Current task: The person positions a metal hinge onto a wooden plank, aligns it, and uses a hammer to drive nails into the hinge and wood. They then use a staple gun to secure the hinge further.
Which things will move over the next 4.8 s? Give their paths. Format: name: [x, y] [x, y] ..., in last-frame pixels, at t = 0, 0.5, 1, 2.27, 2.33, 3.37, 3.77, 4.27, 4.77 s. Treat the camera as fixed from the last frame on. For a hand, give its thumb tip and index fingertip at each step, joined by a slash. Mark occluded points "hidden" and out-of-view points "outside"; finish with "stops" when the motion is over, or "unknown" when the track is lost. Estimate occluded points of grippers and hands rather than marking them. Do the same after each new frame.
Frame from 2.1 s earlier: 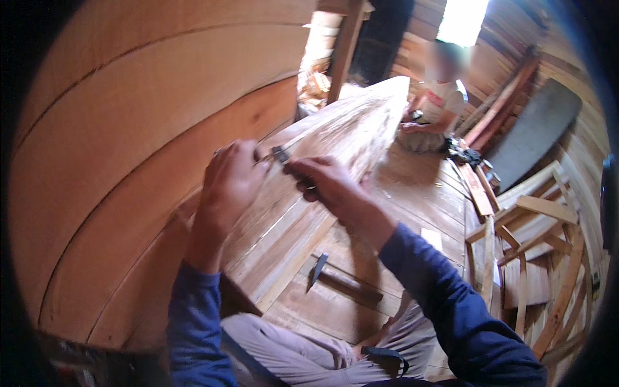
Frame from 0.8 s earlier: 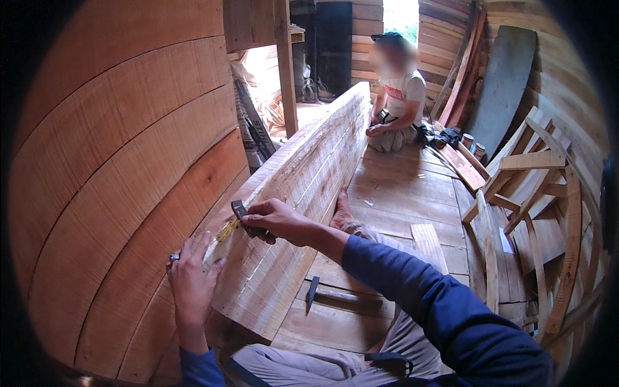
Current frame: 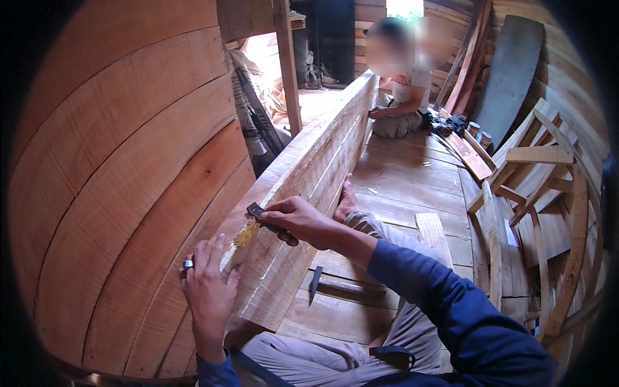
dark metal latch plate: [265, 219] [280, 220] [283, 219] [275, 220] [276, 221] [273, 219] [271, 218] [273, 214] [266, 218]
wooden plank door panel with brass hinge: [314, 184] [296, 175] [284, 184] [291, 191] stops
left hand: [237, 270]/[219, 237] [261, 260]/[245, 245] [263, 259]/[257, 245] [253, 231]/[250, 229] [253, 230]/[250, 228] [240, 251]/[242, 235] [258, 256]/[249, 237] [245, 246]/[241, 239] [247, 250]/[245, 241]
right hand: [260, 214]/[260, 226] [281, 219]/[280, 228] [283, 216]/[282, 226] [277, 220]/[271, 229] [278, 220]/[271, 229] [275, 220]/[270, 227] [275, 218]/[273, 227] [277, 212]/[272, 217] [272, 222]/[268, 208]

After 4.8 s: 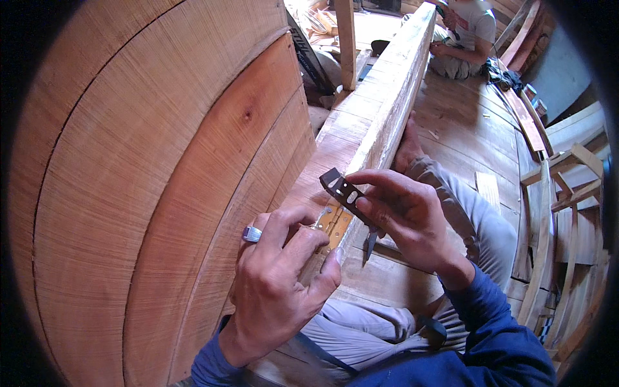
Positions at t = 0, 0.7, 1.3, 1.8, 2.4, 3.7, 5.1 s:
dark metal latch plate: [348, 196] [338, 189] [332, 192] [330, 193] [342, 188] [342, 199] [341, 198]
left hand: [324, 253]/[321, 241] [315, 183]/[317, 163] [326, 179]/[314, 151] [329, 174]/[320, 152] [327, 180]/[296, 147] [324, 237]/[316, 229] [354, 178]/[330, 152]
right hand: [360, 206]/[349, 179] [356, 190]/[340, 182] [346, 192]/[339, 186] [347, 193]/[344, 189] [353, 193]/[348, 181] [348, 213]/[345, 194] [397, 249]/[401, 237]

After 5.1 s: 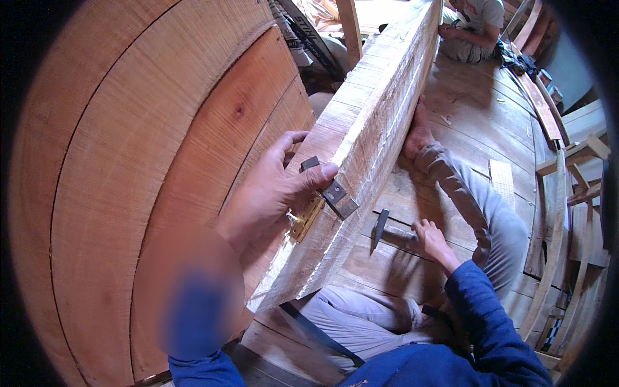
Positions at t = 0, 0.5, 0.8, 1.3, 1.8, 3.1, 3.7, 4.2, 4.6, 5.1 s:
dark metal latch plate: [330, 188] [325, 181] [347, 211] [321, 226] [304, 230] [319, 229] [316, 234] [310, 231] [312, 224] [307, 215]
hammer with wooden handle: [394, 233] [420, 238] [420, 238] [420, 238] [420, 238] [391, 233] [390, 230] [368, 231] [394, 231] [383, 220]
left hand: [338, 167]/[321, 141] [330, 162]/[307, 135] [309, 216]/[283, 181] [287, 255]/[282, 246] [291, 267]/[309, 238] [299, 255]/[333, 250] [295, 267]/[338, 264] [291, 268]/[331, 261] [290, 256]/[331, 250] [286, 244]/[324, 240]
right hand: [404, 237]/[409, 226] [341, 188]/[334, 200] [358, 224]/[349, 229] [328, 249]/[322, 256] [327, 255]/[321, 250] [403, 242]/[407, 231] [348, 257]/[349, 265] [332, 262]/[327, 247] [340, 260]/[337, 243] [339, 249]/[335, 240]

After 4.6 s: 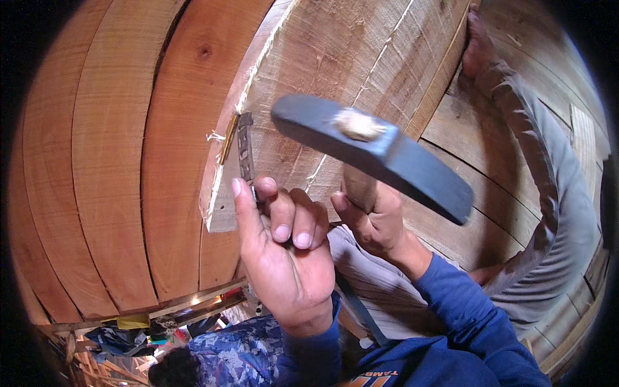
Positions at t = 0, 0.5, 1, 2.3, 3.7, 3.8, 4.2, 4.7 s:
dark metal latch plate: [246, 152] [244, 142] [235, 138] [233, 142] [239, 140] [244, 137] [249, 138] [237, 135]
hammer with wooden handle: [362, 164] [341, 145] [308, 128] [325, 135] [338, 113] [341, 116] [361, 114] [318, 129]
left hand: [225, 189]/[264, 185] [223, 176]/[262, 171] [216, 166]/[249, 162] [219, 167]/[252, 166] [228, 162]/[265, 171] [234, 160]/[272, 171] [238, 162]/[281, 166] [227, 155]/[269, 161]
right hand: [325, 197]/[328, 174] [326, 183]/[329, 170] [309, 180]/[312, 161] [312, 173]/[317, 165] [328, 168]/[337, 169] [332, 170]/[339, 170] [352, 160]/[357, 171] [326, 169]/[334, 167]

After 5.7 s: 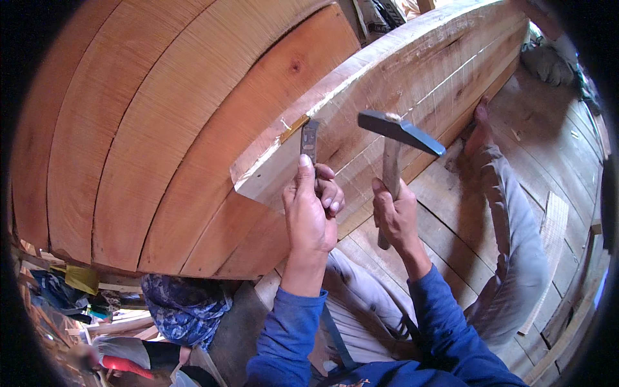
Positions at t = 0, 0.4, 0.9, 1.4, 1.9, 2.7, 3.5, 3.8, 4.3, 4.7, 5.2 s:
dark metal latch plate: [309, 147] [311, 147] [341, 172] [344, 192] [343, 141] [320, 122] [321, 135] [318, 132] [319, 128] [320, 126] [317, 132]
hammer with wooden handle: [393, 154] [425, 157] [428, 191] [404, 186] [404, 186] [404, 186] [426, 202] [427, 201] [439, 134] [401, 116] [375, 122]
left hand: [300, 157]/[328, 177] [303, 163]/[331, 180] [326, 178]/[344, 182] [330, 179]/[345, 200] [333, 165]/[356, 183] [320, 133]/[349, 127] [313, 142]/[338, 166] [310, 138]/[330, 162] [314, 133]/[333, 152] [316, 134]/[337, 149] [310, 134]/[336, 153]
right hand: [377, 187]/[374, 185] [407, 180]/[405, 188] [436, 213]/[443, 212] [372, 212]/[372, 186] [352, 153]/[354, 154] [341, 123]/[332, 117] [438, 238]/[445, 220] [442, 234]/[451, 221] [430, 196]/[427, 200] [398, 194]/[403, 198] [394, 195]/[401, 199]

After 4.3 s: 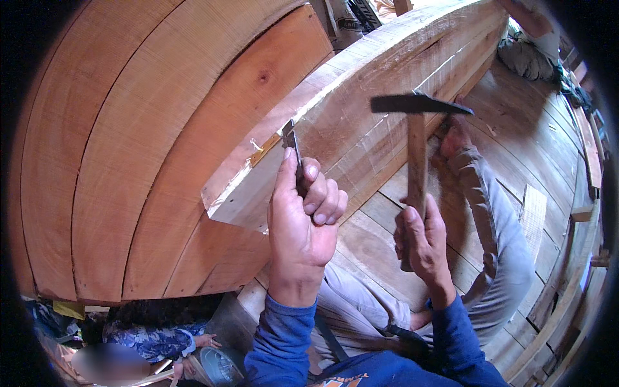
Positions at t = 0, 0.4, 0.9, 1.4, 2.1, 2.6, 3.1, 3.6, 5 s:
dark metal latch plate: [292, 147] [293, 145] [289, 151] [287, 153] [290, 152] [290, 150] [285, 153] [281, 153] [279, 149]
hammer with wooden handle: [417, 140] [377, 124] [349, 132] [340, 135] [353, 140] [388, 123] [377, 127] [373, 127] [380, 123]
left hand: [287, 152]/[309, 174] [289, 153]/[313, 171] [282, 153]/[311, 174] [279, 155]/[308, 179] [282, 160]/[304, 200] [282, 158]/[302, 190] [275, 159]/[294, 190] [272, 164]/[286, 193] [266, 157]/[275, 181]
right hand: [409, 207]/[405, 209] [376, 209]/[381, 210] [373, 210]/[380, 211] [367, 212]/[376, 208] [370, 217]/[375, 210] [371, 218]/[375, 212] [366, 216]/[373, 215] [364, 220]/[371, 211] [364, 214]/[371, 205]

